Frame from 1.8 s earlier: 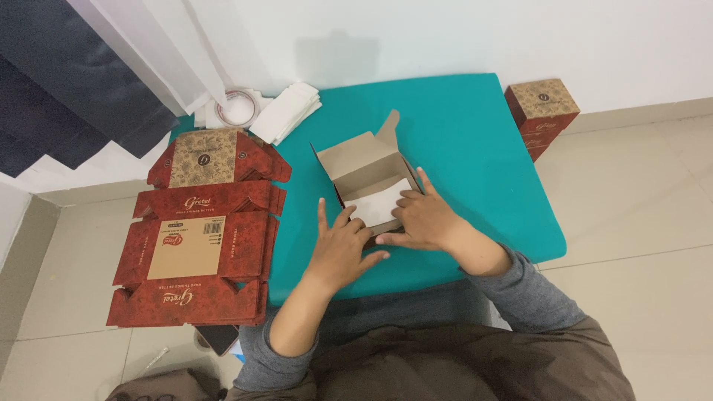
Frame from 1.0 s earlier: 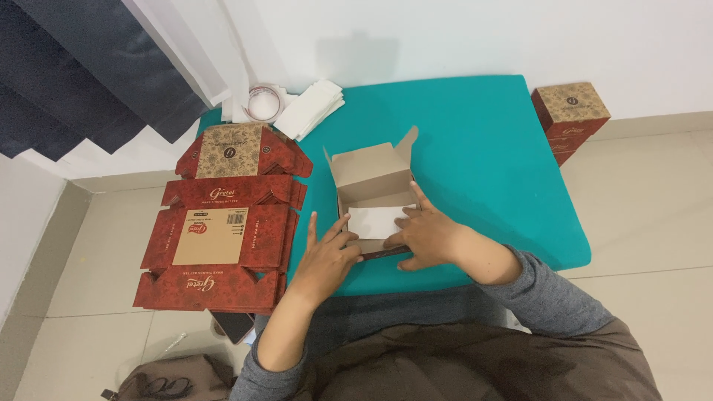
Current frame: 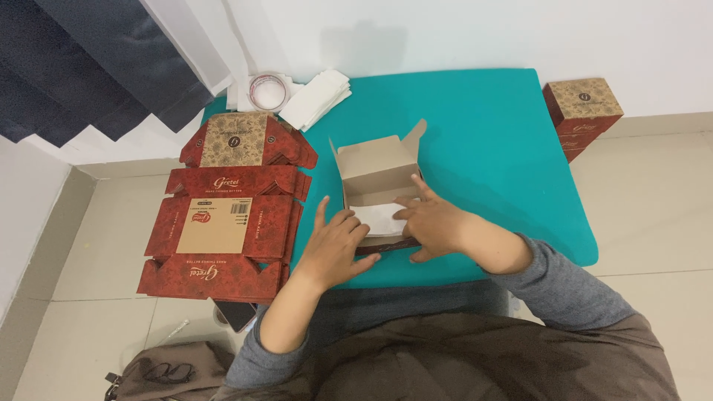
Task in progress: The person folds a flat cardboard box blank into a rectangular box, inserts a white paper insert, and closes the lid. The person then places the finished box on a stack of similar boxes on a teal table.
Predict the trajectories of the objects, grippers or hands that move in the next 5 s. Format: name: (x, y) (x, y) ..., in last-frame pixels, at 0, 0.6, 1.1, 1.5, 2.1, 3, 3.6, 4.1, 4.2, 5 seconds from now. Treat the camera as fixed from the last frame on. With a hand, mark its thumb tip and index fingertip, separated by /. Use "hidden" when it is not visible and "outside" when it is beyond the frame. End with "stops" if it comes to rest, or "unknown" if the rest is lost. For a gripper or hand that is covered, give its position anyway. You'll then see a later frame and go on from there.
red and tan patterned cardboard box: (380, 196) (381, 196) (383, 195) (385, 192) (389, 208) stops
white paper insert: (378, 219) (384, 218) (399, 219) stops
left hand: (376, 256)/(365, 235) (385, 255)/(364, 241) (327, 155)/(321, 152) (352, 187)/(318, 136) (335, 188)/(347, 167) (336, 179)/(349, 166) (336, 182)/(348, 167) (340, 187)/(340, 166) (345, 201)/(321, 173) (340, 223)/(330, 205)
right hand: (413, 258)/(409, 238) (410, 255)/(413, 222) (428, 145)/(421, 137) (439, 165)/(433, 126) (440, 183)/(450, 160) (422, 229)/(423, 197) (420, 237)/(425, 193) (431, 230)/(428, 192) (445, 216)/(432, 194) (446, 193)/(443, 184)

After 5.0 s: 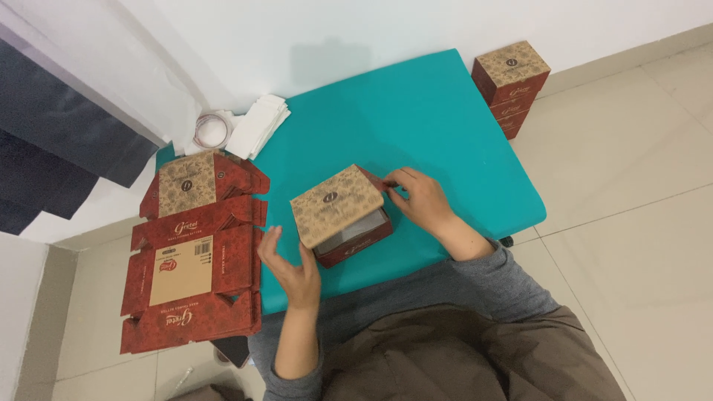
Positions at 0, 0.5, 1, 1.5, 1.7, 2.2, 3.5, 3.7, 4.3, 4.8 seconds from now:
red and tan patterned cardboard box: (341, 215) (324, 219) (317, 224) (308, 225) (311, 224) (305, 221) (302, 226) (300, 229) (325, 215) (332, 211)
left hand: (294, 243)/(276, 229) (341, 254)/(331, 247) (377, 230)/(358, 228) (352, 233)/(349, 231) (354, 235)/(349, 229) (346, 238)/(342, 239) (362, 233)/(333, 216) (360, 258)/(336, 227) (288, 259)/(281, 232) (310, 246)/(302, 220)
right hand: (390, 190)/(385, 182) (367, 209)/(354, 181) (357, 205)/(360, 205) (350, 207)/(357, 214) (348, 215)/(357, 220) (343, 203)/(351, 218) (360, 218)/(348, 203) (342, 243)/(325, 217) (375, 171)/(351, 161) (323, 260)/(333, 250)

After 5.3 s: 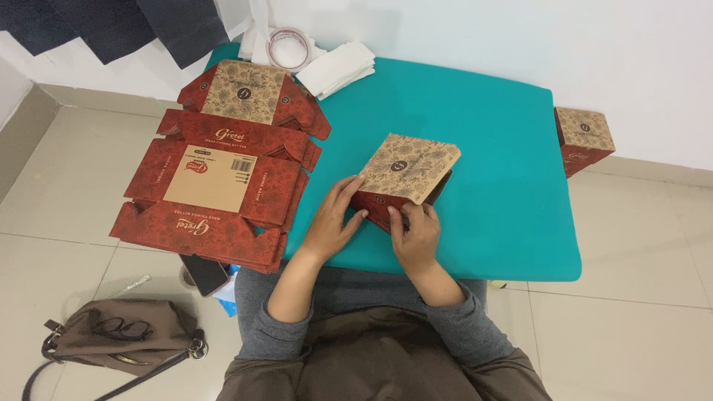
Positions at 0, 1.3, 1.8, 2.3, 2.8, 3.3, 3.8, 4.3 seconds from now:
red and tan patterned cardboard box: (404, 180) (404, 176) (403, 182) (381, 170) stops
left hand: (366, 212)/(367, 179) (367, 212)/(363, 178) (370, 229)/(367, 195) (331, 197)/(333, 158) (344, 188)/(347, 170) (338, 186)/(341, 168) (398, 230)/(412, 213) (410, 214)/(415, 199)
right hand: (392, 210)/(399, 215) (389, 212)/(401, 202) (434, 222)/(429, 208) (419, 234)/(412, 229) (423, 192)/(418, 176) (417, 197)/(418, 172) (430, 181)/(418, 178) (420, 180)/(413, 179)

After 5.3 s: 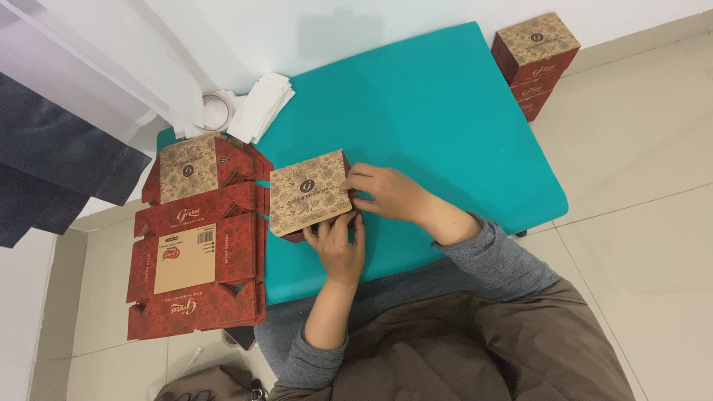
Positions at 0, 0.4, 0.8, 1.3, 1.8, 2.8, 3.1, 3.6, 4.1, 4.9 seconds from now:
red and tan patterned cardboard box: (312, 196) (312, 197) (312, 197) (309, 194) (306, 192) (304, 194) (306, 194) (331, 187) (333, 190) (325, 194)
left hand: (357, 217)/(353, 213) (358, 216)/(353, 214) (357, 215)/(354, 213) (357, 213)/(351, 206) (350, 216)/(346, 211) (351, 214)/(344, 209) (352, 213)/(346, 207) (376, 232)/(377, 207) (302, 226)/(308, 201) (320, 228)/(319, 206)
right hand: (354, 196)/(348, 191) (356, 199)/(348, 193) (361, 194)/(352, 196) (356, 199)/(353, 186) (353, 184)/(351, 182) (356, 186)/(342, 184) (355, 190)/(345, 187) (373, 168)/(355, 155) (380, 179)/(358, 162) (378, 193)/(360, 179)

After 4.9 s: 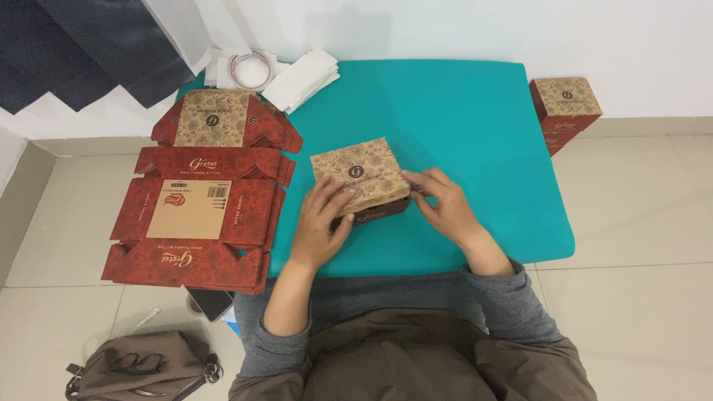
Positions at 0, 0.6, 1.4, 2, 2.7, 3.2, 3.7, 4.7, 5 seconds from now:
red and tan patterned cardboard box: (360, 182) (354, 179) (335, 176) (338, 162) (335, 160) (333, 160) (332, 162) (352, 171) (351, 171)
left hand: (350, 213)/(356, 191) (337, 208)/(343, 186) (338, 223)/(331, 219) (358, 198)/(359, 202) (355, 200)/(357, 202) (354, 203)/(357, 203) (348, 198)/(353, 201) (317, 197)/(313, 174) (320, 199)/(325, 178)
right hand: (414, 194)/(403, 176) (405, 197)/(399, 175) (401, 190)/(393, 172) (366, 186)/(369, 182) (371, 171)/(372, 165) (364, 180)/(367, 174) (364, 187)/(366, 189) (380, 191)/(369, 177) (381, 194)/(368, 179)

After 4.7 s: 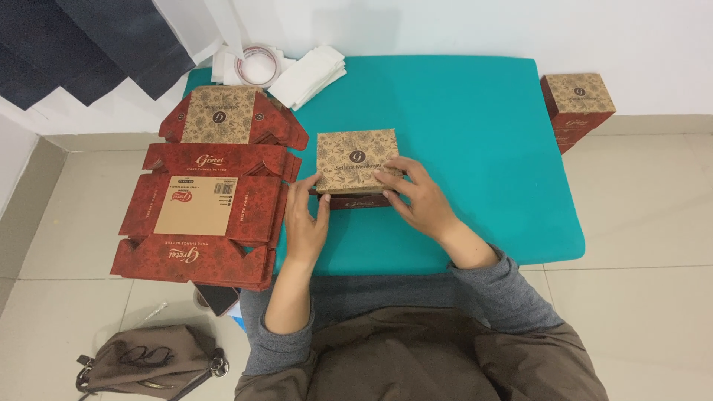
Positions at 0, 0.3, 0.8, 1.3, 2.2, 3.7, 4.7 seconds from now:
left hand: (323, 194)/(319, 172) (326, 197)/(331, 176) (327, 197)/(332, 178) (350, 200)/(359, 179) (326, 181)/(325, 154) (367, 220)/(369, 190) (359, 214)/(362, 186)
right hand: (386, 189)/(375, 175) (387, 192)/(374, 177) (391, 190)/(376, 173) (391, 201)/(376, 180) (402, 189)/(388, 176) (414, 172)/(401, 167) (394, 191)/(382, 169)

